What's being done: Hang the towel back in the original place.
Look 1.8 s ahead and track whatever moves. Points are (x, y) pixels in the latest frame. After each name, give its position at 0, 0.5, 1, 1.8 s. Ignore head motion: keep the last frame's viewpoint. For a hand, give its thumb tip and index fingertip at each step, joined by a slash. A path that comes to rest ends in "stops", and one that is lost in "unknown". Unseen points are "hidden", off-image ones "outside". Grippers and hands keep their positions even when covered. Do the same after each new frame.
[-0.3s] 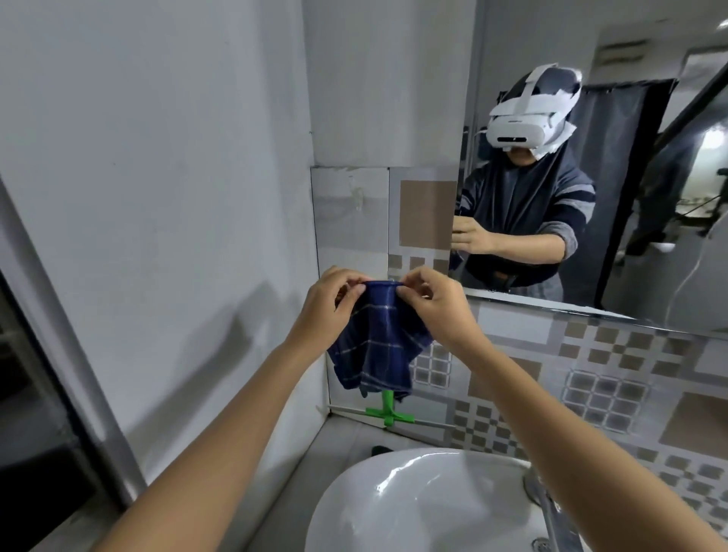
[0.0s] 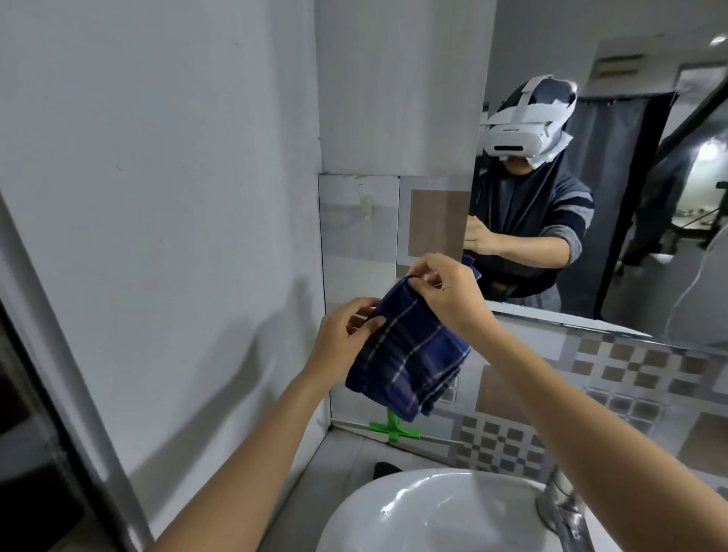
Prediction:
blue plaid towel: (409, 347) (364, 213) (360, 232) (359, 232)
left hand: (383, 315)/(386, 305) (343, 176)/(351, 171) (340, 193)/(348, 185) (350, 209)/(356, 201)
right hand: (410, 278)/(409, 278) (394, 165)/(388, 167) (388, 184)/(384, 193) (364, 207)/(371, 194)

